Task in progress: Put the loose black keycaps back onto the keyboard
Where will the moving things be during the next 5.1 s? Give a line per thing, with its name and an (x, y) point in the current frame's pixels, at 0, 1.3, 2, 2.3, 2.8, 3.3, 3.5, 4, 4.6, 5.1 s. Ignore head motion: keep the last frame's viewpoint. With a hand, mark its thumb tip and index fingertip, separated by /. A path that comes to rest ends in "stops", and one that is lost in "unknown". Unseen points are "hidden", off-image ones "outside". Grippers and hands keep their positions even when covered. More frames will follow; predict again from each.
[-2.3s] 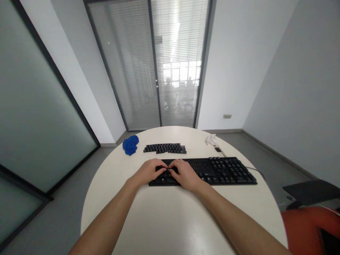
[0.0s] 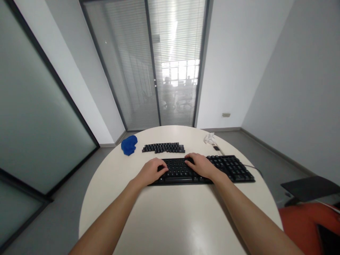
black keycap: (156, 152) (156, 152) (152, 152) (149, 155) (156, 155) (172, 170) stops
left hand: (167, 169)/(167, 170) (157, 154)/(159, 148) (152, 153)/(154, 150) (148, 156)/(151, 157) (154, 157)/(157, 155) (172, 171)/(174, 170) (172, 171)/(174, 171) (170, 171)/(173, 171) (172, 169)/(175, 171) (171, 169)/(171, 163)

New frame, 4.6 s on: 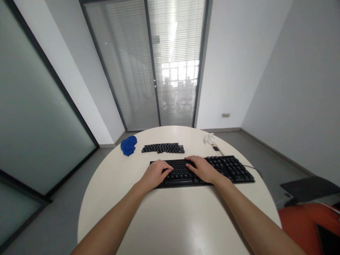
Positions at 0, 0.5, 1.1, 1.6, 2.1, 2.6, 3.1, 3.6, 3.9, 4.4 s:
black keycap: (158, 152) (158, 152) (158, 152) (158, 152) (158, 153) (158, 153) (158, 153) (157, 156) (155, 158) (168, 161)
left hand: (171, 170)/(174, 171) (170, 170)/(170, 163) (170, 170)/(167, 160) (162, 159)/(160, 147) (164, 160)/(159, 149) (165, 161)/(160, 148) (163, 159)/(159, 148) (157, 158)/(160, 156) (156, 158)/(156, 159) (170, 161)/(170, 160)

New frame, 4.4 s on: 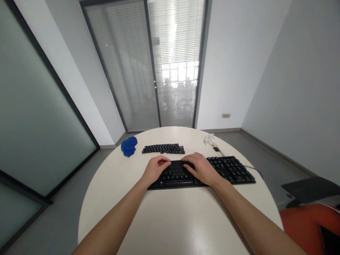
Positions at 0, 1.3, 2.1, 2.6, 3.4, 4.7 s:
black keycap: (168, 162) (175, 172) (175, 173) (174, 174) (175, 174) hidden
left hand: (170, 162)/(170, 161) (173, 172)/(176, 171) (173, 173)/(174, 175) (173, 175)/(176, 177) (169, 165)/(171, 164) (171, 161)/(165, 151)
right hand: (184, 165)/(181, 161) (176, 173)/(175, 172) (177, 173)/(175, 173) (178, 177)/(176, 175) (179, 187)/(176, 176) (179, 187)/(177, 175)

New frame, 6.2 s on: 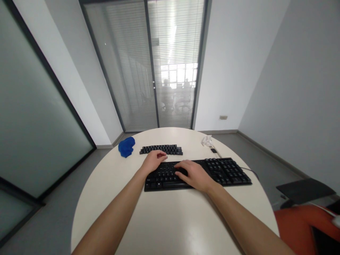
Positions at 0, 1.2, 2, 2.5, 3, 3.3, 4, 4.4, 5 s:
black keycap: (165, 156) (176, 171) (177, 172) (177, 173) (176, 174) stops
left hand: (166, 157)/(167, 157) (174, 173)/(176, 172) (175, 171)/(173, 169) (176, 172)/(171, 165) (175, 173)/(170, 163) stops
right hand: (177, 173)/(175, 169) (179, 173)/(178, 172) (178, 175)/(178, 174) (178, 175)/(177, 174) (178, 173)/(177, 174) (179, 173)/(178, 174) (179, 174)/(178, 174) (179, 175)/(178, 176) (185, 186)/(180, 171)

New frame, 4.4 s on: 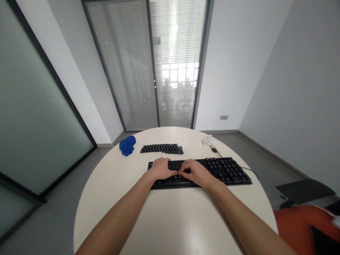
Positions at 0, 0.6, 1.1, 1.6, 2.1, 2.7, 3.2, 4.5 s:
black keycap: (160, 150) (160, 150) (160, 150) (160, 150) (161, 150) (162, 154) (161, 156) (177, 162)
left hand: (177, 173)/(170, 161) (175, 173)/(169, 160) (169, 165)/(164, 154) (165, 159)/(162, 149) (165, 160)/(163, 145) (164, 157)/(163, 148) (162, 157)/(164, 158) (177, 166)/(178, 164)
right hand: (179, 173)/(179, 174) (186, 184)/(181, 170) (180, 183)/(176, 166) (180, 183)/(176, 166) (180, 183)/(176, 166) (180, 183)/(176, 167) (180, 184)/(177, 167) (179, 167)/(177, 164)

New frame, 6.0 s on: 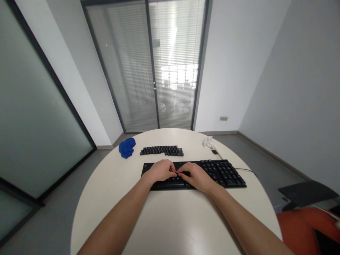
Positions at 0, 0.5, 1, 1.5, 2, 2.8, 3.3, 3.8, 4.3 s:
black keycap: (163, 152) (163, 152) (163, 152) (163, 152) (163, 152) (164, 154) (164, 154) (164, 159) (177, 161)
left hand: (175, 175)/(175, 174) (174, 172)/(175, 174) (174, 173)/(173, 168) (174, 171)/(171, 164) (168, 163)/(167, 148) (170, 161)/(168, 156) (170, 161)/(167, 158) (165, 159)/(166, 161) (177, 164)/(177, 163)
right hand: (180, 174)/(176, 173) (180, 175)/(177, 174) (178, 174)/(177, 175) (179, 175)/(176, 174) (179, 175)/(176, 171) (179, 175)/(175, 169) (179, 175)/(176, 169) (179, 175)/(176, 169) (183, 167)/(179, 163)

